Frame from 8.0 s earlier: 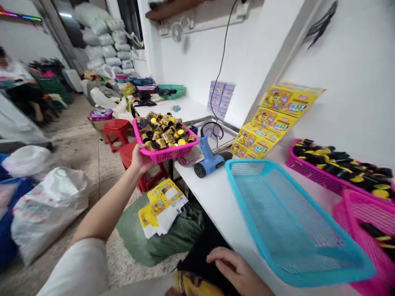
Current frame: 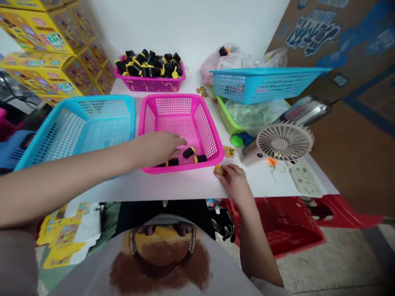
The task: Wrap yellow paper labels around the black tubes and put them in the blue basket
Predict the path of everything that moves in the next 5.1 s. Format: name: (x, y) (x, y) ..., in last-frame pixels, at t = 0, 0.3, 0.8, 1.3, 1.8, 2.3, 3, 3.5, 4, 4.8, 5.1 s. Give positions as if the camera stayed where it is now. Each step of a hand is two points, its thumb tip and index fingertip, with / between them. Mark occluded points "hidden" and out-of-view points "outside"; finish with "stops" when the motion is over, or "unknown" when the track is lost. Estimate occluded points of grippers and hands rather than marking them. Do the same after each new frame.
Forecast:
light blue plastic basket: (86, 133) (86, 133) (77, 141) (115, 124) (118, 114) stops
pink plastic basket: (180, 132) (180, 131) (181, 123) (192, 121) (188, 112) stops
black tube with yellow cap: hidden hidden hidden hidden hidden hidden (174, 120) (177, 142) (173, 152) (165, 158) (163, 154)
yellow paper label: hidden hidden hidden hidden hidden hidden hidden (159, 150) (168, 165) (157, 160) (157, 157)
stack of yellow paper labels: (219, 171) (180, 185) (165, 178) (165, 178) (165, 178) (159, 165) stops
left hand: (179, 153)/(183, 148) (158, 172)/(170, 162) (119, 178)/(114, 173) (144, 152)/(141, 149) (160, 189)/(170, 180) (158, 175)/(165, 174) (151, 165)/(155, 171) (160, 155)/(159, 157) (165, 168)/(170, 162) (167, 166)/(168, 146) (169, 164)/(161, 145)
right hand: (216, 173)/(219, 167) (178, 189)/(179, 183) (194, 160)/(192, 151) (204, 148)/(201, 145) (183, 125)/(183, 124) (173, 135)/(173, 135) (175, 125)/(179, 113) (180, 148)/(186, 135) (177, 153)/(174, 141) (170, 166)/(170, 152) (168, 160)/(171, 157)

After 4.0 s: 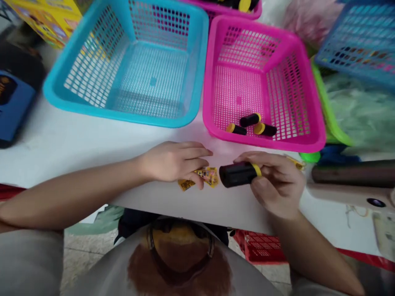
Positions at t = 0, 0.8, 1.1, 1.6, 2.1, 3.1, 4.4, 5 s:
black tube with yellow cap: (239, 173) (211, 172) (216, 171) (212, 186) (202, 192) (165, 94) hidden (172, 114)
black tube with yellow cap: (250, 120) (250, 120) (250, 120) (250, 120) (250, 120) (249, 121) (242, 164) (260, 167)
yellow paper label: (207, 175) (199, 174) (203, 174) (210, 192) (192, 154) (166, 98) hidden (172, 114)
yellow paper label: (186, 183) (186, 183) (186, 183) (186, 183) (186, 183) (186, 183) (193, 208) (212, 169)
left hand: (202, 180)/(207, 167) (209, 183)/(223, 154) (218, 184)/(212, 149) (230, 202)/(210, 170) (221, 208)/(209, 173) (180, 93)/(172, 88) (163, 226)/(198, 223) (227, 180)/(216, 167)
right hand: (248, 180)/(252, 157) (213, 182)/(222, 163) (222, 182)/(224, 175) (199, 195)/(212, 181) (203, 212)/(197, 205) (233, 123)/(236, 119) (225, 161)/(228, 148) (274, 170)/(279, 159)

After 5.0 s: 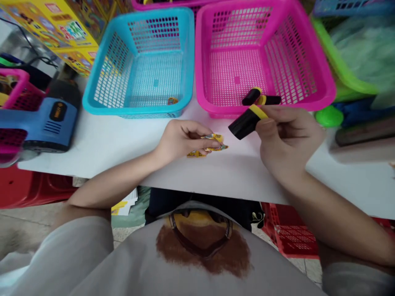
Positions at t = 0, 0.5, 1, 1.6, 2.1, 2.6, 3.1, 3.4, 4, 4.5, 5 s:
black tube with yellow cap: (247, 122) (236, 130) (233, 134) (226, 149) (220, 142) (211, 137) (211, 147) (206, 145) (203, 152) (201, 150) (153, 95)
yellow paper label: (214, 143) (217, 147) (216, 148) (214, 151) (206, 146) (198, 142) (210, 153) (205, 153) (195, 154) (191, 152) (155, 98)
left hand: (225, 146)/(217, 141) (217, 147)/(221, 142) (219, 144)/(220, 141) (219, 171)/(213, 161) unknown
right hand: (260, 121)/(264, 110) (245, 131)/(250, 128) (243, 136)/(246, 130) (229, 157)/(234, 149) (226, 150)/(234, 158) (214, 151)/(219, 136) (211, 163)/(207, 140) (210, 162)/(200, 149) (213, 167)/(205, 156) (214, 162)/(218, 153) (232, 93)/(243, 93)

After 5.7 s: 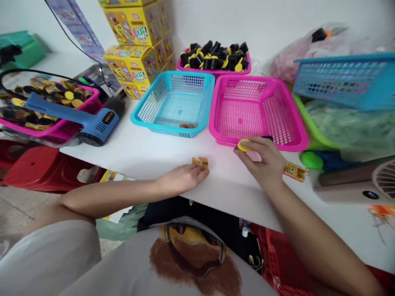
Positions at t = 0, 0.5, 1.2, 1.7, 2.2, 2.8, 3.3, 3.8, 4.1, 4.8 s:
black tube with yellow cap: (243, 146) (242, 148) (236, 153) (243, 150) (232, 159) (220, 162) (216, 160) (218, 165) (216, 165) (208, 153)
yellow paper label: (200, 164) (200, 163) (207, 199) (217, 166) (220, 165) (208, 162) (209, 160) (218, 168) (214, 168) (203, 155)
left hand: (195, 177)/(205, 174) (193, 174)/(208, 170) (205, 216)/(214, 211) (222, 167)/(224, 149) (217, 168)/(221, 148) (222, 177)/(216, 143) (226, 165)/(209, 141) (232, 178)/(221, 155) (230, 177)/(223, 152) (218, 159)/(215, 151)
right hand: (236, 150)/(239, 145) (234, 153)/(238, 147) (231, 159)/(231, 153) (248, 155)/(248, 137) (239, 161)/(232, 142) (223, 170)/(218, 153) (222, 167)/(217, 153) (215, 176)/(216, 154) (213, 177)/(212, 160) (216, 161)/(220, 141)

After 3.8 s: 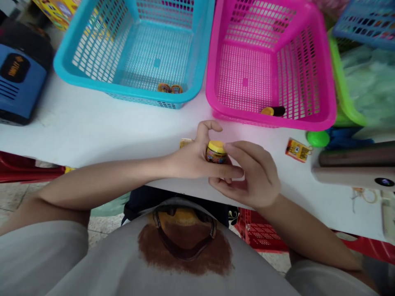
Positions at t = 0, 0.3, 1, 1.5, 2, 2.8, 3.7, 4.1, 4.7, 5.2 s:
black tube with yellow cap: (216, 153) (213, 154) (204, 141) (145, 83) (151, 86) stops
black tube with yellow cap: (273, 112) (273, 112) (273, 112) (271, 96) (328, 97) (278, 118) (260, 125) (270, 119) (256, 140) (250, 144)
yellow paper label: (215, 157) (211, 158) (196, 144) (146, 84) (151, 86) stops
yellow paper label: (190, 149) (190, 149) (190, 149) (190, 149) (190, 149) (191, 149) (199, 185) (223, 139) (220, 150) (217, 148)
left hand: (235, 173)/(220, 139) (235, 173)/(225, 135) (222, 153)/(217, 140) (156, 91)/(152, 88) (185, 137)/(194, 132) (180, 165)/(197, 161) (198, 186)/(200, 184) (233, 145)/(215, 143) (221, 153)/(209, 164) (215, 150)/(225, 144)
right hand: (213, 169)/(219, 145) (209, 171)/(213, 154) (216, 151)/(229, 124) (255, 100)/(265, 99) (321, 115)/(370, 80) (270, 125)/(293, 101) (253, 134)/(268, 104) (281, 129)/(282, 105) (274, 139)/(258, 124) (263, 144)/(249, 127)

